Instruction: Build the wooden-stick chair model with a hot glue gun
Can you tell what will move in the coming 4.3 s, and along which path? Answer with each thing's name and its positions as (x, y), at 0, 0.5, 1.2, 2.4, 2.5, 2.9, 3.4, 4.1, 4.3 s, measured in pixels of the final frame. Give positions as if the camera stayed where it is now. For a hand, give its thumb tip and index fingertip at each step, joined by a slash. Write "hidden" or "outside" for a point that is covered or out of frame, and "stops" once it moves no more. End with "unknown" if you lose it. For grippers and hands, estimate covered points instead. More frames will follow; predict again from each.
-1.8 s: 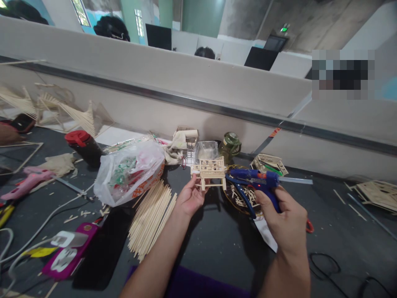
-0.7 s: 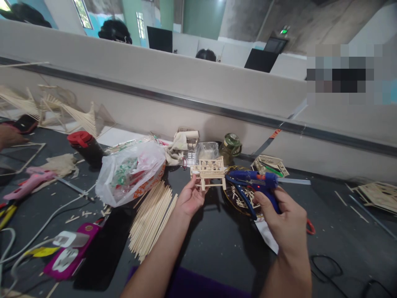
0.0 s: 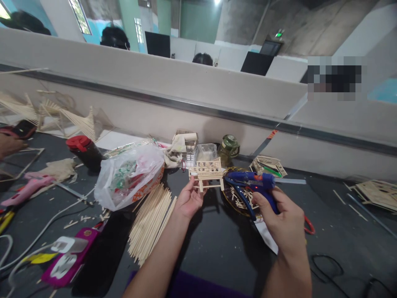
wooden-stick chair model: (208, 175) (205, 174) (204, 172) (205, 173) (205, 173) (204, 171) stops
blue hot glue gun: (255, 182) (289, 178) (292, 178) (271, 179) (271, 180) (270, 181) (251, 180) stops
left hand: (193, 177)/(199, 175) (194, 177)/(196, 178) (200, 178)/(200, 175) (191, 177)/(198, 173) (192, 177)/(199, 173) (189, 175)/(198, 171) (186, 173)/(193, 169) (187, 174)/(193, 169) (188, 175)/(191, 172)
right hand: (255, 194)/(256, 194) (278, 188)/(280, 181) (283, 186)/(283, 182) (257, 188)/(259, 180) (258, 190)/(260, 180) (260, 190)/(254, 187) (244, 188)/(241, 187) (244, 189)/(243, 190) (245, 189)/(243, 190)

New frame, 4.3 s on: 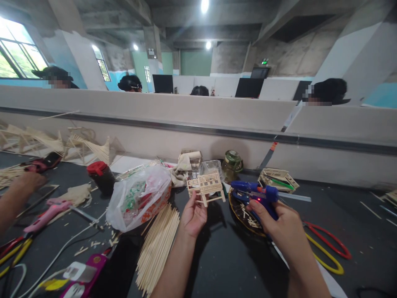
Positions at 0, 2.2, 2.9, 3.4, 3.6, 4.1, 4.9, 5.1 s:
wooden-stick chair model: (207, 187) (207, 200) (215, 204) stops
blue hot glue gun: (258, 193) (259, 198) (257, 197) (250, 198) stops
left hand: (196, 192)/(198, 189) (211, 217)/(203, 206) (211, 221)/(219, 215) stops
right hand: (251, 200)/(252, 204) (250, 208)/(253, 210) (247, 207)/(247, 206) (243, 209)/(247, 216) (242, 209)/(247, 217) (241, 208)/(245, 211) stops

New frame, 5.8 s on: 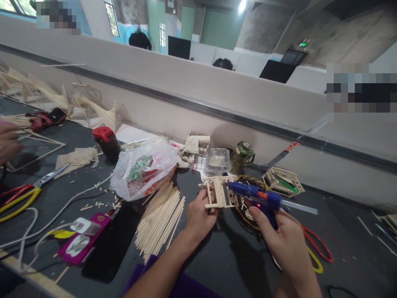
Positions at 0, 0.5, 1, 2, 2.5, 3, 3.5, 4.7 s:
right hand: (252, 207)/(250, 202) (253, 209)/(251, 208) (251, 208)/(250, 205) (251, 210)/(250, 210) (253, 209)/(250, 211) (252, 210)/(251, 212) (251, 211)/(252, 217) (253, 213)/(251, 211)

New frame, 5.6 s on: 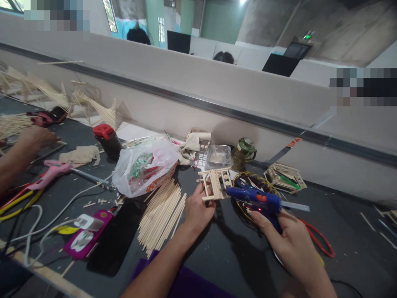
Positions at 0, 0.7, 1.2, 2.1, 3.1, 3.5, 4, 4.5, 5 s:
right hand: (254, 212)/(252, 211) (254, 211)/(254, 216) (253, 214)/(251, 213) (255, 217)/(255, 225) (255, 217)/(257, 224) (254, 219)/(255, 225) stops

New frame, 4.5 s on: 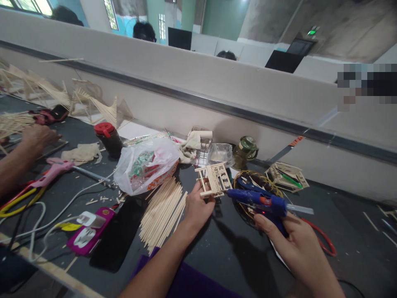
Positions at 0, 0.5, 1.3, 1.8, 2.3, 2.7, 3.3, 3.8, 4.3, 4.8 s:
blue hot glue gun: (262, 201) (261, 201) (259, 199) (258, 199) (258, 198) (263, 196) (298, 196) (300, 198) (300, 195) (300, 192)
right hand: (257, 216)/(257, 224) (255, 216)/(255, 222) (254, 214)/(253, 219) (253, 213)/(251, 216) (253, 209)/(251, 217) (257, 207)/(251, 209) (284, 206)/(276, 204) (289, 210)/(279, 206) (286, 208)/(276, 203) (289, 204)/(279, 196)

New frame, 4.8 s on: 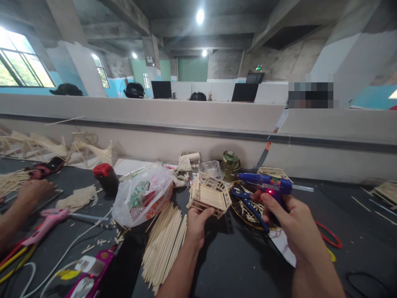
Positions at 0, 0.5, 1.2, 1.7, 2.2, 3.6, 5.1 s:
blue hot glue gun: (268, 185) (266, 184) (263, 185) (265, 186) (262, 186) (258, 187) (257, 187)
left hand: (215, 208)/(211, 198) (208, 205)/(204, 198) (203, 205)/(198, 202) (208, 205)/(204, 196) (211, 205)/(206, 194) (215, 206)/(211, 199) (215, 206)/(211, 199)
right hand: (261, 195)/(258, 193) (259, 196)/(256, 191) (256, 197)/(254, 197) (258, 196)/(255, 199) (255, 197)/(253, 200) (251, 197)/(250, 203) (251, 198)/(252, 205)

